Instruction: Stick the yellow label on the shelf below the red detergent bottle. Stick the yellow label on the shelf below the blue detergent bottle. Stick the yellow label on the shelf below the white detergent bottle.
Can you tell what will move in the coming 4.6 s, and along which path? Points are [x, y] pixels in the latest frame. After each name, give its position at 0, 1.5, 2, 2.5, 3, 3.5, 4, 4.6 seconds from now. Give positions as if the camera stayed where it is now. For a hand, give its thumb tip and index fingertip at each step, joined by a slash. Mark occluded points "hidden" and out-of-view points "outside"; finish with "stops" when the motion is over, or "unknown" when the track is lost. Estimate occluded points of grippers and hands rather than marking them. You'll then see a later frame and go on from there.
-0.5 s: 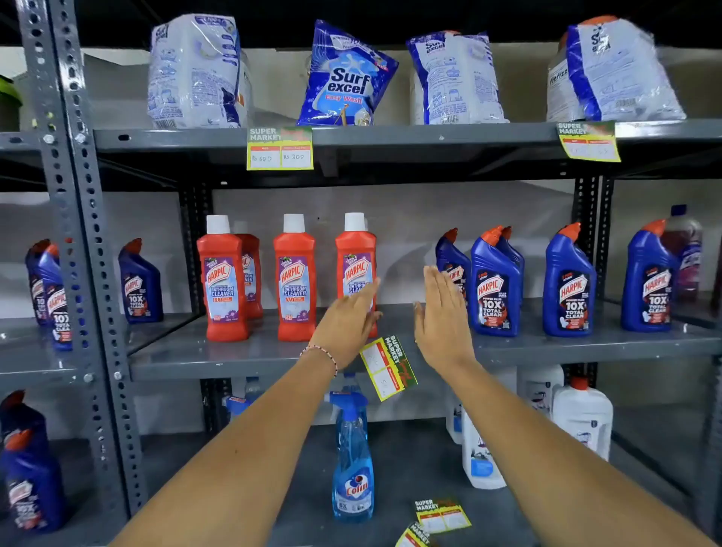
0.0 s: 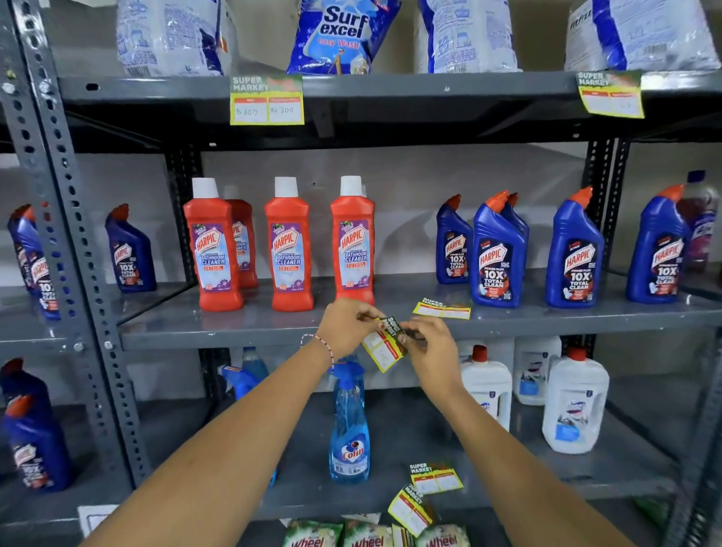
yellow price label: [384, 345] [275, 348] [269, 352] stops
yellow price label: [442, 309] [442, 309] [438, 309] [461, 310] [577, 336] [580, 338] [579, 337] hidden
left hand: [380, 325]/[382, 320] [237, 333]/[247, 329] [403, 306]/[404, 293] [452, 289]/[452, 281] [559, 320]/[557, 321] [565, 317]/[553, 316] [491, 379]/[485, 381] [418, 471]/[422, 467]
right hand: [406, 343]/[402, 329] [297, 328]/[297, 314] [434, 312]/[454, 299] [473, 298]/[481, 282] [583, 324]/[580, 316] [587, 321]/[599, 311] [586, 364]/[595, 366] [437, 479]/[441, 451]

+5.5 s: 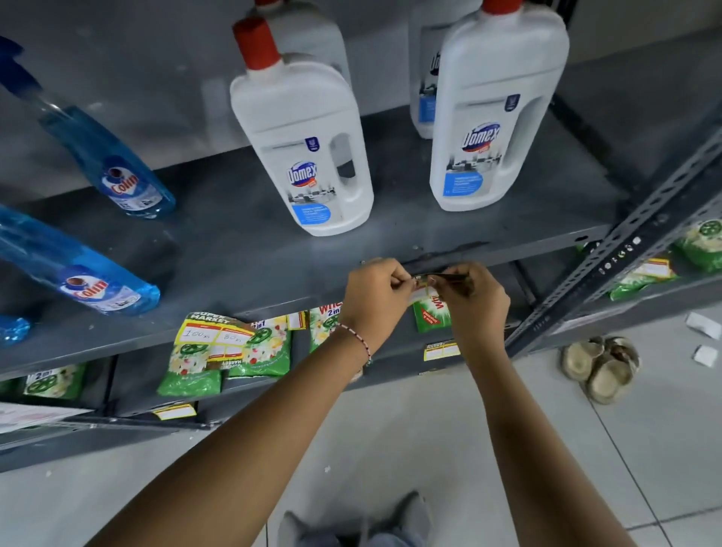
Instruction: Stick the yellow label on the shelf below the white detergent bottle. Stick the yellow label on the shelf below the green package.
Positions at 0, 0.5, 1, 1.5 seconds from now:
yellow price label: [426, 283] [421, 289] [394, 295] hidden
yellow price label: [214, 335] [214, 335] [218, 343] [67, 377]
left hand: [406, 284]/[405, 288] [370, 281]/[373, 283] [189, 337]/[191, 334] [36, 382]/[31, 388]
right hand: [429, 279]/[444, 280] [449, 274]/[473, 287] [222, 345]/[224, 336] [63, 376]/[57, 367]

